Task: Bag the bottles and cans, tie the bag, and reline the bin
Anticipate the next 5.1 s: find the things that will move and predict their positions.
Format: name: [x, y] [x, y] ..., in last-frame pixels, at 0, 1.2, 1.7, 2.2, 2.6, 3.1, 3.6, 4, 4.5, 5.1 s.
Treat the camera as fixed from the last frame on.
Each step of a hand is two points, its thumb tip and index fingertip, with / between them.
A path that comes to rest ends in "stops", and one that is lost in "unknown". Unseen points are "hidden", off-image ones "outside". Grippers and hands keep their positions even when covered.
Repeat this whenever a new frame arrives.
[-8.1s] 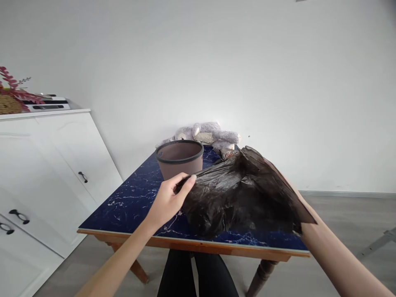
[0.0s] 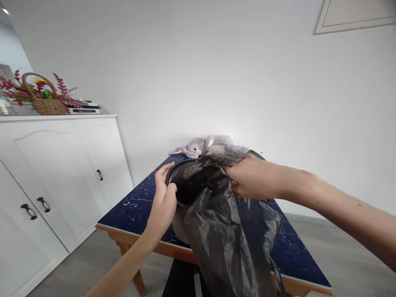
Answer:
black bin liner: [226, 219] [205, 190] [195, 187] [196, 190] [196, 190] [197, 197] [197, 200] [197, 203] [209, 203] [286, 204]
mauve plastic waste bin: [181, 210] [198, 215] [198, 215] [198, 215] [198, 215] [198, 215] [198, 215] [198, 215] [209, 211] [282, 214]
left hand: [174, 183]/[173, 165] [174, 177]/[179, 187] [161, 171]/[170, 175] [162, 187]/[168, 181] [169, 216]/[166, 217] [175, 231]/[181, 240] [173, 234]/[181, 241] [162, 238]/[162, 228] [165, 209]/[161, 204] [165, 211]/[162, 206]
right hand: [229, 181]/[226, 181] [205, 159]/[202, 152] [207, 150]/[197, 161] [216, 159]/[212, 159] [222, 193]/[217, 186] [224, 199]/[214, 183] [235, 211]/[232, 213] [231, 223]/[227, 217] [217, 203]/[218, 196] [294, 204]/[292, 192]

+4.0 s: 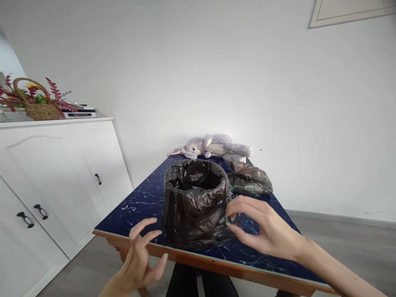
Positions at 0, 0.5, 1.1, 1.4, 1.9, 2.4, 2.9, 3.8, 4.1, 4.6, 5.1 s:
black bin liner: [196, 205] [208, 205] [288, 202] [294, 203] stops
mauve plastic waste bin: [198, 213] [208, 213] [284, 212] [290, 213] stops
small black bag of recyclables: [250, 180] [250, 180] [250, 180] [250, 180] [234, 178] [234, 180] [230, 181] [224, 182] [206, 186] [205, 187] [203, 190]
left hand: [161, 243]/[160, 233] [164, 212]/[160, 207] [164, 214]/[161, 209] [164, 214]/[161, 208] [164, 214]/[162, 209] [165, 215]/[162, 209] [165, 214]/[163, 209] [166, 213]/[163, 208] [166, 213]/[164, 208] [166, 213]/[164, 209] [195, 201]/[196, 196]
right hand: [231, 225]/[227, 219] [215, 204]/[217, 197] [296, 203]/[293, 189] [241, 230]/[231, 220] [231, 193]/[233, 180] [228, 195]/[229, 185] [224, 195]/[223, 189] [220, 197]/[216, 186] [213, 201]/[209, 190] [215, 200]/[208, 190] [214, 195]/[211, 188]

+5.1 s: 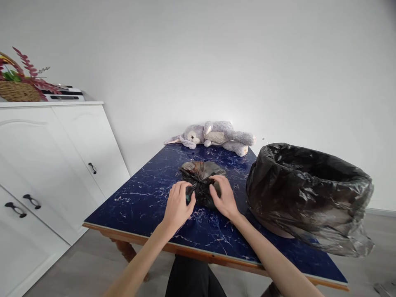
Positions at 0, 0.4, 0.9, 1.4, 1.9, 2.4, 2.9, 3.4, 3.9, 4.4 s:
small black bag of recyclables: [202, 181] [203, 184] [202, 183] [196, 183] [197, 183] [198, 188] [197, 191] stops
left hand: [193, 193]/[193, 187] [194, 188]/[195, 186] [181, 184]/[182, 184] [171, 182]/[162, 182] [187, 190]/[186, 182] [189, 206]/[188, 219] [184, 208]/[186, 207] [180, 204]/[176, 194] [184, 206]/[179, 194] [198, 207]/[195, 197]
right hand: [214, 186]/[211, 178] [215, 183]/[213, 176] [217, 181]/[215, 183] [222, 180]/[226, 172] [220, 183]/[217, 179] [221, 186]/[218, 179] stops

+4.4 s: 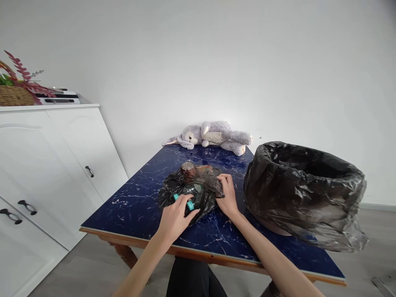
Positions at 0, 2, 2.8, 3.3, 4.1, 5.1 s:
clear bottle with teal cap: [183, 192] [128, 176] [132, 173] stops
clear bottle with teal cap: [197, 196] [197, 196] [192, 190] [193, 185] [109, 198] [117, 185]
left hand: [197, 208]/[193, 198] [130, 159]/[122, 162] [185, 198]/[184, 189] [185, 194]/[178, 193] [103, 176]/[83, 189] [163, 213]/[166, 210]

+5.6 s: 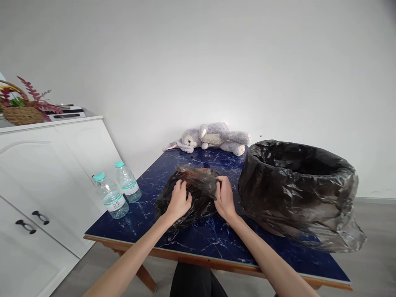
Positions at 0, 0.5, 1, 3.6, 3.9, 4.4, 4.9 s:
small black bag of recyclables: [193, 195] [191, 191] [190, 194] [189, 197] [190, 197] [197, 195] [191, 203]
orange soda can: hidden [183, 176] [162, 178] [106, 216] stops
orange soda can: hidden hidden [200, 173] [200, 173] [200, 173] [198, 177] [196, 181]
left hand: [191, 194]/[189, 181] [190, 172]/[175, 159] [153, 166]/[155, 166] [119, 221]/[86, 221] [158, 215]/[166, 209] unknown

